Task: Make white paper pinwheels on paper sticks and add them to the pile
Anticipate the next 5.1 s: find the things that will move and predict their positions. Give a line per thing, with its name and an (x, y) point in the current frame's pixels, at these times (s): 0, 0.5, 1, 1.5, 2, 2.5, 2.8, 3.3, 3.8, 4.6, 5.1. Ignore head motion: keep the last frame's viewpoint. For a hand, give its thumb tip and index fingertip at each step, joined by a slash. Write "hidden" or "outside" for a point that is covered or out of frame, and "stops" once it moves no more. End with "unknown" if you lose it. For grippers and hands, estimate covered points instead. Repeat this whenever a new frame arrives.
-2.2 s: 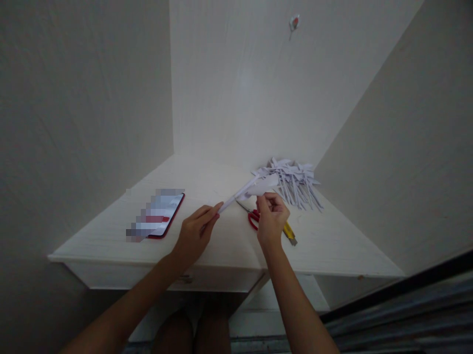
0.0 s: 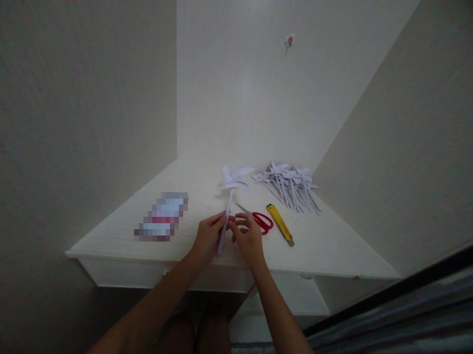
white paper pinwheel on a paper stick: (232, 195) (236, 195) (247, 192) (268, 173) (299, 180) (300, 180) hidden hidden hidden hidden hidden
left hand: (231, 215)/(234, 214) (235, 219)/(235, 213) (242, 228)/(243, 222) (241, 227)/(243, 222) (240, 231)/(243, 227) (239, 230)/(242, 226) (236, 232)/(240, 227) (187, 227)/(187, 214) (181, 226)/(168, 223) stops
right hand: (230, 222)/(233, 217) (225, 233)/(222, 236) (240, 229)/(238, 232) (263, 208)/(261, 212) (296, 191)/(298, 193) (297, 187)/(299, 189) (265, 193)/(262, 195) (230, 223)/(224, 225) stops

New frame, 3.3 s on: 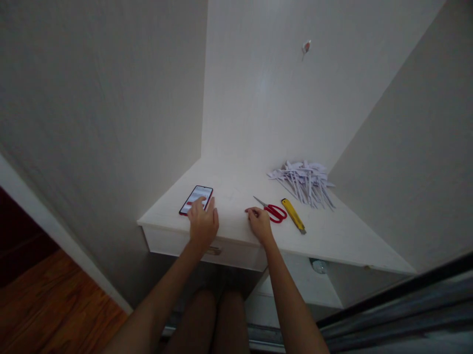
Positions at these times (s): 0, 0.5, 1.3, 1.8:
left hand: (216, 210)/(216, 200) (212, 209)/(201, 207) stops

